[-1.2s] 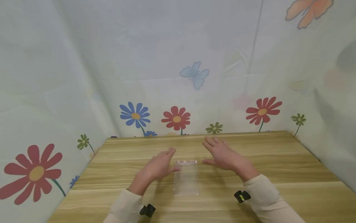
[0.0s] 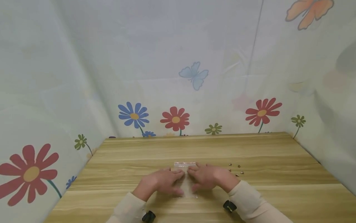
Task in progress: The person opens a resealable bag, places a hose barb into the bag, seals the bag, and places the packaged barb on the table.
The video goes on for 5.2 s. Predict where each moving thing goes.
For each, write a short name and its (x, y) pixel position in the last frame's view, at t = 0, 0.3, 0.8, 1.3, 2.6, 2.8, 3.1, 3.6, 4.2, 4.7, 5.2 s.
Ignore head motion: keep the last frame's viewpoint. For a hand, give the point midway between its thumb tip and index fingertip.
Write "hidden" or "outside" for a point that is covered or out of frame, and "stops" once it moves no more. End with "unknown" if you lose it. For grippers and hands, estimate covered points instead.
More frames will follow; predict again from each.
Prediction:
left hand: (181, 181) (181, 183) (189, 191) (181, 189) (179, 179) (178, 179) (175, 180) (173, 181) (177, 171) (177, 172) (184, 176)
right hand: (185, 178) (185, 179) (185, 178) (190, 178) (191, 169) (198, 167) (198, 170) (196, 172) (195, 170) (195, 168) (193, 166)

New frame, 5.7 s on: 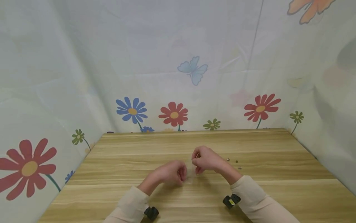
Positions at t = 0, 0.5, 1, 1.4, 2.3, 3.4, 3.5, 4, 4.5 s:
left hand: (180, 178) (182, 178) (184, 172) (184, 163) (183, 166) (185, 165) stops
right hand: (190, 160) (189, 161) (187, 162) (186, 162) (186, 173) stops

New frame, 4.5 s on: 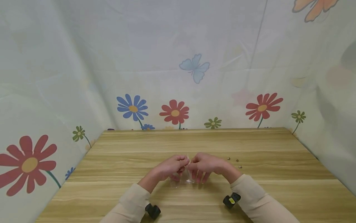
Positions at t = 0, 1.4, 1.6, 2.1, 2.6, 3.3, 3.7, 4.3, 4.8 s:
right hand: (186, 170) (185, 167) (186, 168) (194, 165) (197, 165) (193, 165) (191, 163) (194, 161) (198, 157)

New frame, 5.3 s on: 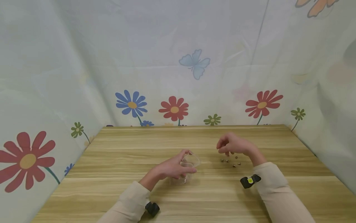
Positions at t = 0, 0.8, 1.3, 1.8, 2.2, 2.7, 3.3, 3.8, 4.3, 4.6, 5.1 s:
small metal hose barb: (236, 157) (236, 157) (236, 157) (237, 158) (236, 157) (225, 150) (207, 154) (198, 159) (196, 162) hidden hidden
right hand: (214, 149) (229, 152) (230, 155) (232, 156) (231, 154) (220, 148) (203, 153) (195, 158) (192, 161) (191, 162) (200, 156)

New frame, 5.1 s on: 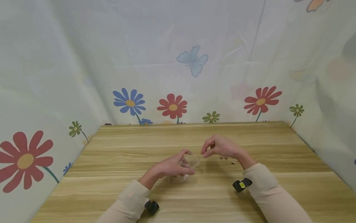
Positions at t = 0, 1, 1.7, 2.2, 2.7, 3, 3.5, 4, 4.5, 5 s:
small metal hose barb: (227, 153) (227, 153) (226, 153) (225, 151) (219, 148) (215, 149) (206, 152) (196, 156) (191, 161) (191, 161)
right hand: (198, 154) (221, 150) (222, 152) (221, 150) (216, 147) (212, 148) (203, 151) (193, 155) (189, 160) (189, 161)

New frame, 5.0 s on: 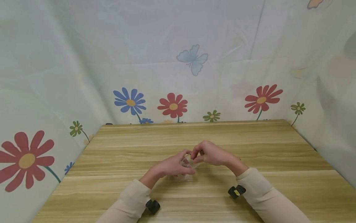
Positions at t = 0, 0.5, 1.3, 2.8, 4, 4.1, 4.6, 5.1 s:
small metal hose barb: hidden hidden hidden (227, 157) (204, 153) (202, 153) (194, 159) (193, 160)
right hand: (190, 160) (198, 157) (217, 153) (223, 156) (200, 152) (198, 153) (190, 158) (189, 160)

